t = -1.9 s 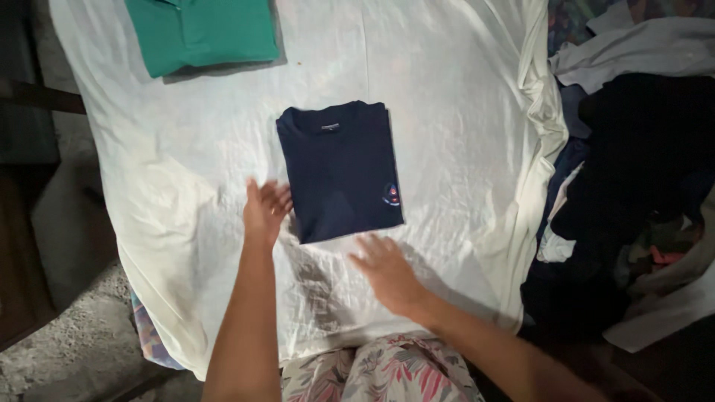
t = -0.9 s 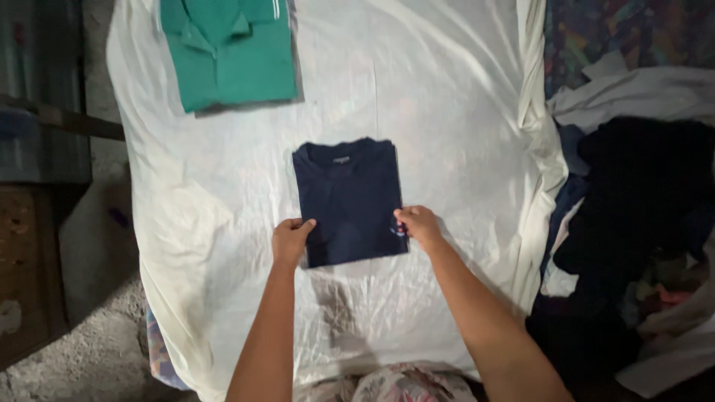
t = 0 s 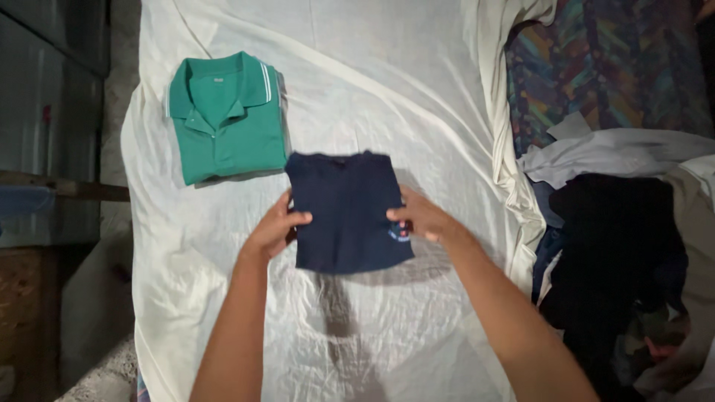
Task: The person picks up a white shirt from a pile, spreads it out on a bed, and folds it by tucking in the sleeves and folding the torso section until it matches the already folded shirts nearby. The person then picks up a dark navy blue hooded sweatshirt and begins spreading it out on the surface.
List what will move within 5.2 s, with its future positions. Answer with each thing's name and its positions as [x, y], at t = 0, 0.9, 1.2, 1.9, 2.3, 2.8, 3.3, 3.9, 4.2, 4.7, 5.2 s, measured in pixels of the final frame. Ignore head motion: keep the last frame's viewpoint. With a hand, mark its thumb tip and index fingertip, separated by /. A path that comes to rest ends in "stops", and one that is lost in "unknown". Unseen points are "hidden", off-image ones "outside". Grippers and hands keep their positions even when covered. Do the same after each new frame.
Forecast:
navy blue t-shirt: [347, 212] [344, 90] [334, 93] [338, 96] [341, 91] stops
white long-sleeved shirt: [702, 279] [702, 279] [702, 279] [702, 279] [702, 279] [702, 279] [702, 279] [702, 279] outside outside outside
left hand: [310, 218]/[303, 185] [305, 102]/[299, 69] [295, 113]/[280, 85] [318, 159]/[317, 155] [326, 196]/[314, 171] [338, 263]/[329, 235] [374, 312]/[366, 295] [526, 309]/[516, 287] [580, 319]/[567, 295] [664, 307]/[650, 287] outside/[692, 308]
right hand: [388, 215]/[381, 191] [378, 100]/[379, 74] [376, 129]/[388, 107] [379, 153]/[385, 160] [380, 177]/[392, 176] [407, 255]/[411, 248] [489, 292]/[490, 289] [710, 301]/outside outside outside outside

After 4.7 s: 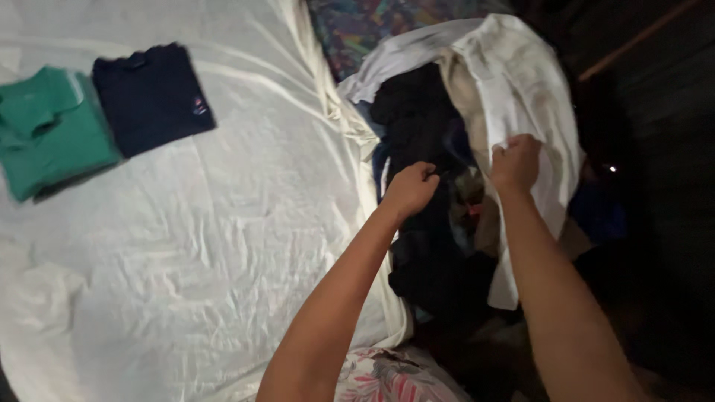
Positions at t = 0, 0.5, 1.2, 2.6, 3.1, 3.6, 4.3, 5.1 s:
white long-sleeved shirt: [527, 132] [517, 143] [410, 175] [191, 295] [175, 314] [165, 305] [197, 278] [183, 255]
left hand: [435, 177]/[430, 167] [461, 161]/[461, 170] [325, 153]/[331, 128] [216, 311]/[238, 301] [143, 310]/[166, 289] [81, 377]/[82, 315] [25, 358]/[13, 323] [118, 323]/[138, 299]
right hand: [499, 148]/[513, 145] [499, 161]/[503, 157] [434, 207]/[460, 195] [259, 278]/[258, 281] [216, 369]/[222, 361] [273, 248]/[265, 234] [278, 217]/[274, 204] [194, 240]/[188, 226]

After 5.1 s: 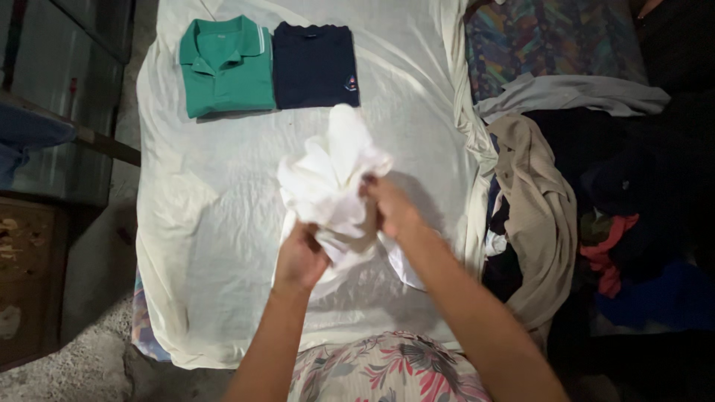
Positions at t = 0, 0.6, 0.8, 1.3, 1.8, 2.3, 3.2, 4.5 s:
white long-sleeved shirt: [335, 195] [382, 253] [393, 235] [392, 225] [368, 205] [364, 182] [337, 102] [322, 165]
left hand: [296, 218]/[312, 207] [301, 202]/[293, 156] [331, 241]/[342, 200] [319, 183]/[319, 158] [251, 139]/[255, 139] [243, 173]/[248, 168] [187, 79]/[208, 62] [266, 223]/[266, 194]
right hand: [363, 182]/[356, 173] [420, 215]/[424, 228] [436, 167]/[411, 157] [428, 191]/[393, 140] [448, 192]/[434, 156] [506, 106]/[494, 97] [449, 172]/[457, 156] [375, 213]/[372, 220]

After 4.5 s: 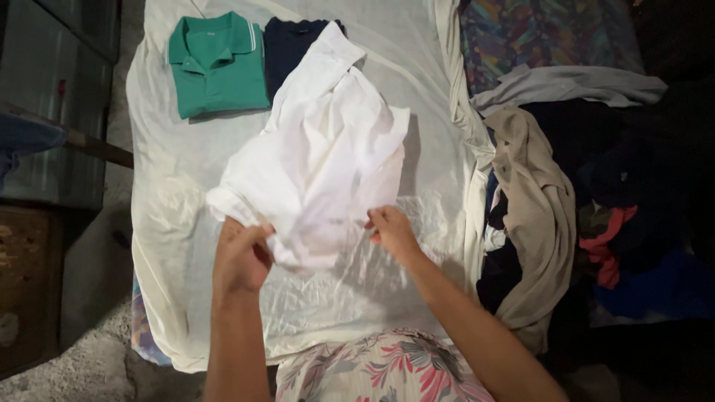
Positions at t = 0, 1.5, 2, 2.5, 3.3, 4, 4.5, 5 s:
white long-sleeved shirt: [318, 168] [292, 181] [300, 186] [280, 204] [347, 135] [330, 151] [329, 159] [327, 165]
left hand: [262, 230]/[261, 199] [202, 167]/[223, 144] [214, 200]/[238, 185] [168, 201]/[192, 180] [165, 217]/[179, 199] [211, 214]/[226, 202] [247, 225]/[223, 221] [273, 243]/[289, 243]
right hand: [373, 214]/[370, 221] [329, 254]/[324, 260] [363, 187]/[388, 169] [360, 261]/[355, 248] [443, 198]/[455, 180] [421, 231]/[420, 229] [426, 223]/[426, 224] [435, 193]/[435, 198]

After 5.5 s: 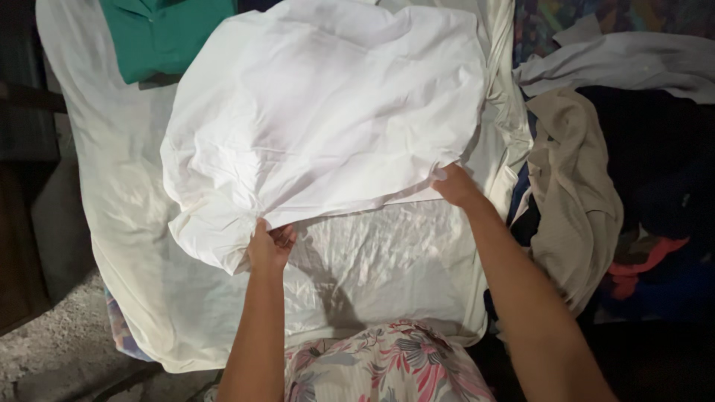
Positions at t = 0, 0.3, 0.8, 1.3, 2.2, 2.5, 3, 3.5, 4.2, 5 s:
white long-sleeved shirt: [324, 123] [325, 122] [325, 130] [340, 125] [351, 144] [340, 154] [344, 159] [328, 71] [318, 129] [322, 140]
left hand: [260, 221]/[269, 219] [260, 220]/[273, 219] [267, 230]/[278, 229] [251, 227]/[259, 233] [225, 218]/[234, 229] [190, 231]/[193, 224] [232, 225]/[245, 223] [58, 172]/[49, 129] [186, 221]/[173, 220] [186, 258]/[173, 260]
right hand: [432, 180]/[435, 171] [437, 171]/[438, 170] [451, 220]/[462, 233] [419, 215]/[408, 222] [456, 219]/[452, 217] [467, 222]/[467, 214] [437, 209]/[432, 212] [559, 136]/[556, 122] [462, 199]/[459, 194] [449, 245]/[446, 240]

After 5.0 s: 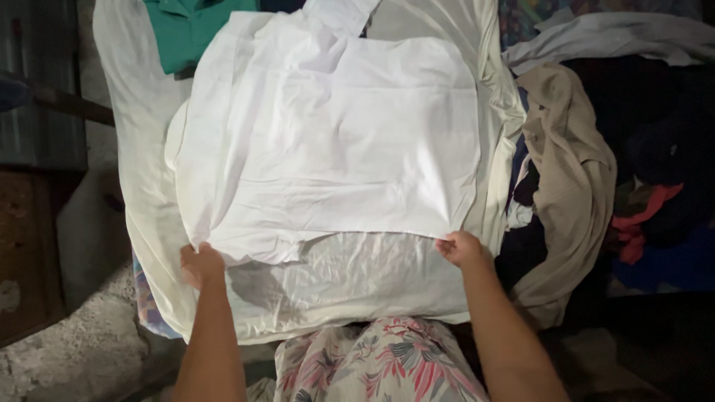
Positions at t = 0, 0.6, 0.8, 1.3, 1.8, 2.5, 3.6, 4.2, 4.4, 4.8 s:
white long-sleeved shirt: [327, 136] [319, 144] [309, 142] [324, 138] [299, 145] [317, 134] [314, 134] [329, 151] stops
left hand: [204, 244]/[192, 247] [410, 233]/[403, 198] [421, 228]/[426, 195] [416, 202]/[410, 191] [444, 242]/[450, 221] [392, 208]/[384, 195] [297, 198]/[293, 186] [204, 208]/[200, 208] [188, 204]/[194, 208] [190, 175]/[204, 181]
right hand: [446, 232]/[444, 229] [446, 219]/[442, 222] [436, 214]/[437, 220] [471, 172]/[431, 179] [478, 165]/[488, 151] [451, 180]/[469, 163] [406, 188]/[428, 158] [342, 219]/[350, 185] [342, 221]/[351, 187] [345, 225]/[353, 189]

